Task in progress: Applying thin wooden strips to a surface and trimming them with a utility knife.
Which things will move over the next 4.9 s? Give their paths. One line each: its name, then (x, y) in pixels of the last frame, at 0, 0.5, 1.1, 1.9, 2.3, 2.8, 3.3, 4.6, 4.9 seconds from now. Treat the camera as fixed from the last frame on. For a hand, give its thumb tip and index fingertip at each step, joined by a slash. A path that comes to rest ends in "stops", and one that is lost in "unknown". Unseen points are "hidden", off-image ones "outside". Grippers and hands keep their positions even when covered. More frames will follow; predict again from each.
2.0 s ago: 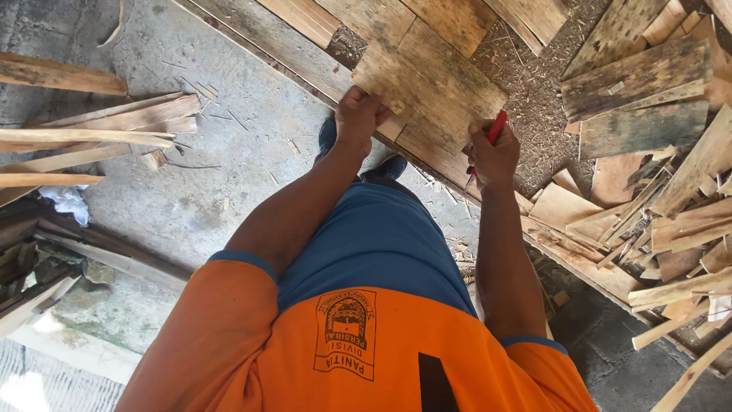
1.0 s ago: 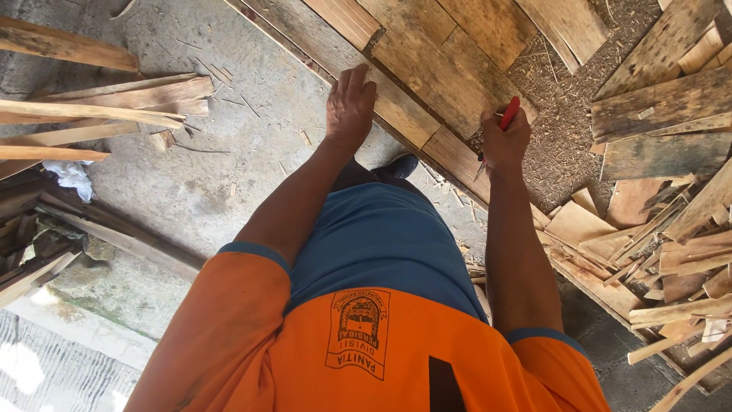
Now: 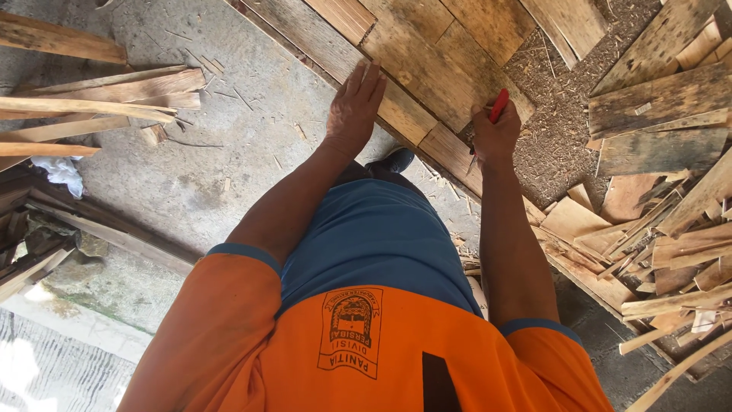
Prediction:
red utility knife: (493, 117) (494, 117) (488, 119) (492, 115) (530, 133) (532, 99) (409, 66) (398, 46) (398, 44)
right hand: (473, 106)/(485, 101) (473, 107)/(484, 102) (470, 109)/(483, 114) (475, 108)/(489, 111) (548, 111)/(527, 120) (521, 121)/(521, 108) (418, 81)/(420, 65) (415, 73)/(413, 43) (415, 68)/(416, 46)

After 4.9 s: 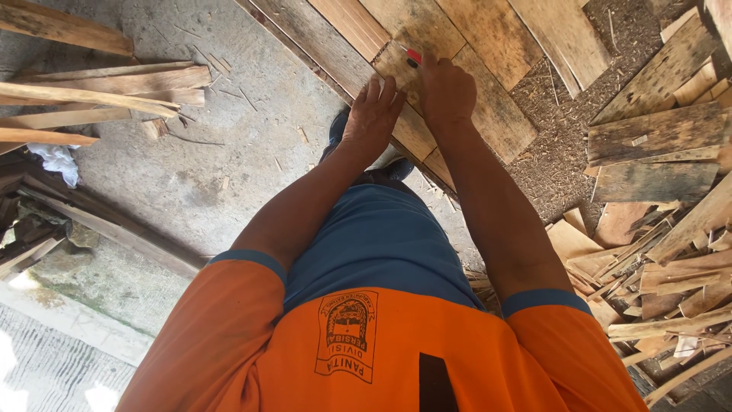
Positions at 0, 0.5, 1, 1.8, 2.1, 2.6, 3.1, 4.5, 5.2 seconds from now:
red utility knife: (415, 58) (419, 56) (434, 57) (567, 142) (582, 171) (584, 176) (580, 172) (573, 178) (568, 187)
wide mottled wooden strip: (421, 87) (426, 87) (438, 90) (520, 166) (536, 183) (542, 185) (558, 190) (532, 186) (532, 186)
left hand: (388, 117)/(400, 88) (385, 107)/(391, 76) (412, 82)/(400, 72) (514, 125)/(528, 116) (537, 147)/(548, 142) (545, 153)/(553, 137) (516, 223)/(537, 194) (491, 222)/(522, 189) (493, 220)/(524, 189)
right hand: (431, 83)/(432, 61) (437, 75)/(433, 59) (449, 85)/(448, 64) (554, 165)/(581, 133) (569, 188)/(593, 164) (574, 190)/(594, 168) (564, 192)/(589, 170) (559, 197)/(581, 175) (555, 202)/(570, 184)

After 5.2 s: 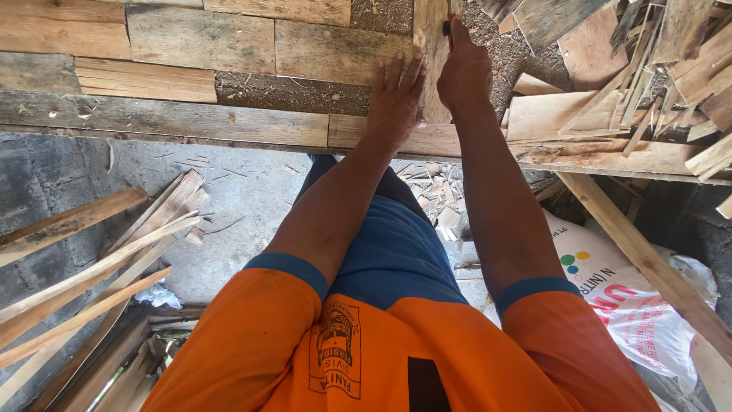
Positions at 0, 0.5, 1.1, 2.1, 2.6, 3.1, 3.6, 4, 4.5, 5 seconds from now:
red utility knife: (450, 31) (450, 43) (449, 62) (447, 79) (446, 92) (445, 104) (445, 115) (446, 124) (447, 130) (447, 135)
right hand: (451, 57)/(449, 26) (449, 68)/(454, 34) (449, 87)/(455, 54) (448, 105)/(455, 69) (448, 117)/(452, 82) (447, 131)/(451, 96) (446, 141)/(452, 104) (447, 149)/(453, 114) (450, 158)/(456, 124) (450, 166)/(455, 128)

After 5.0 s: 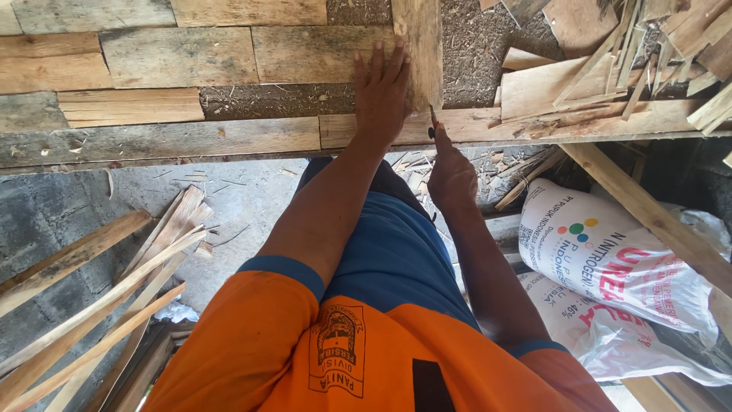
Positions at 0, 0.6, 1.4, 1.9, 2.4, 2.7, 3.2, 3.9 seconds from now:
red utility knife: (433, 130) (436, 130) (439, 28) outside outside outside outside (433, 38)
right hand: (440, 162)/(441, 123) (441, 166)/(442, 123) (435, 58)/(446, 17) (434, 19)/outside (436, 25)/outside (437, 20)/outside (440, 22)/outside (440, 70)/(438, 28)

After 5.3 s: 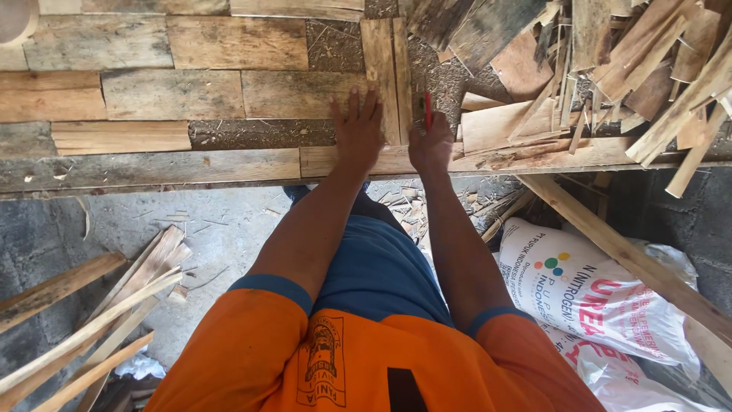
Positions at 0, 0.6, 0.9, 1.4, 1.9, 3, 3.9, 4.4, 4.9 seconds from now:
red utility knife: (428, 111) (525, 85) (539, 53) (495, 52) (483, 75) stops
wide mottled wooden strip: (381, 81) (381, 81) (381, 81) (381, 81) (394, 71) (243, 139) (252, 134) (263, 129) (260, 129)
narrow wooden offcut: (403, 80) (540, 36) (596, 25) (559, 43) stops
left hand: (379, 137)/(380, 100) (391, 144)/(384, 98) (392, 138)/(386, 96) (400, 144)/(385, 98) (283, 161)/(253, 137) (207, 165)/(182, 147) (201, 160)/(187, 144) stops
right hand: (416, 127)/(429, 118) (503, 86)/(509, 91) (532, 66)/(551, 55) (465, 84)/(493, 49) (382, 126)/(415, 88) (281, 157)/(257, 126) (299, 142)/(298, 124) (313, 128)/(319, 125) (312, 128)/(317, 127)

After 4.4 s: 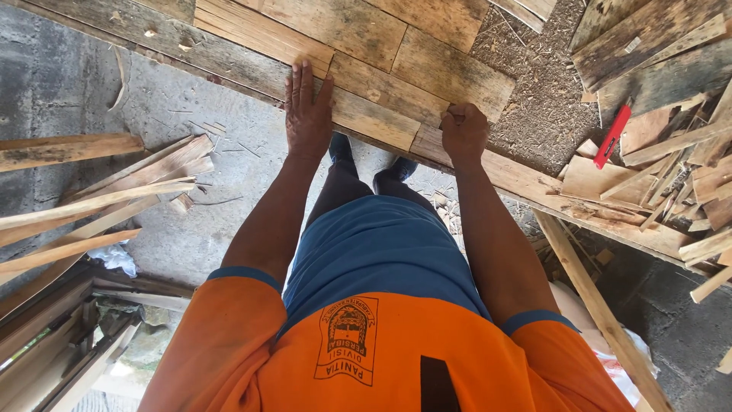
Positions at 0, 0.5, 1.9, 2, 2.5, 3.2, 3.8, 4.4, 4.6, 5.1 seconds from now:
red utility knife: (613, 134) (613, 134) (613, 134) (613, 134) (586, 123) (612, 123) (437, 132) (311, 78) (293, 64) (282, 54)
left hand: (332, 99)/(329, 75) (331, 99)/(328, 73) (342, 184)/(327, 183) (338, 193)/(329, 203) (335, 184)/(324, 183) (319, 208)/(318, 210) (245, 187)/(242, 192) (164, 104)/(163, 103) (129, 47)/(113, 31) outside
right hand: (445, 112)/(450, 111) (445, 111)/(448, 112) (538, 147)/(542, 138) (558, 145)/(566, 136) (561, 135)/(595, 123) (592, 137)/(606, 135) (420, 149)/(432, 138) (311, 98)/(315, 97) (293, 81)/(300, 81) (278, 77)/(284, 82)

